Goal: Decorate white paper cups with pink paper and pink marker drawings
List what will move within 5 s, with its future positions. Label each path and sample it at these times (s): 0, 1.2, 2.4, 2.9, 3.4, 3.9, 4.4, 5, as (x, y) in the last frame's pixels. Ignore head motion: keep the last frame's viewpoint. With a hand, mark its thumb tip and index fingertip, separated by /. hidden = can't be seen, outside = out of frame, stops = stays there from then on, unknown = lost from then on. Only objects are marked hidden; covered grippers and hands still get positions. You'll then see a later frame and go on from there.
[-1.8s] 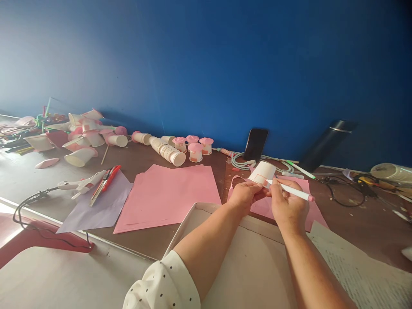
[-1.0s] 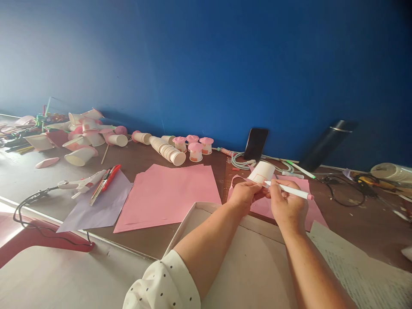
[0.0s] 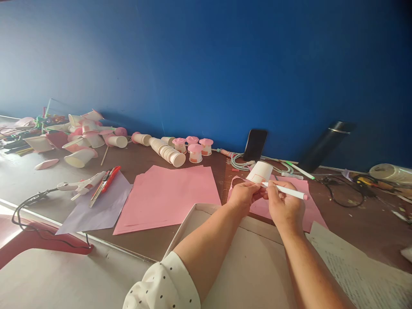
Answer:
white marker with pink end: (285, 190) (287, 189) (280, 188) stops

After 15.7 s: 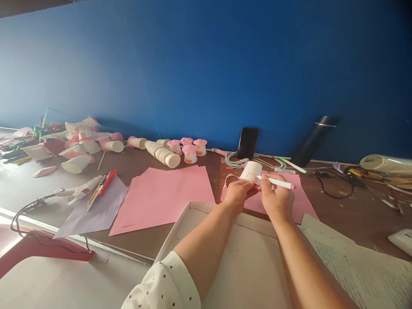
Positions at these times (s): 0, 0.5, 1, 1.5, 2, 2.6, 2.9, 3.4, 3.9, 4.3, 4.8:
left hand: (258, 181)/(257, 184) (257, 180)/(258, 184) (257, 179)/(258, 183) (256, 180)/(257, 182) (249, 175)/(253, 178) stops

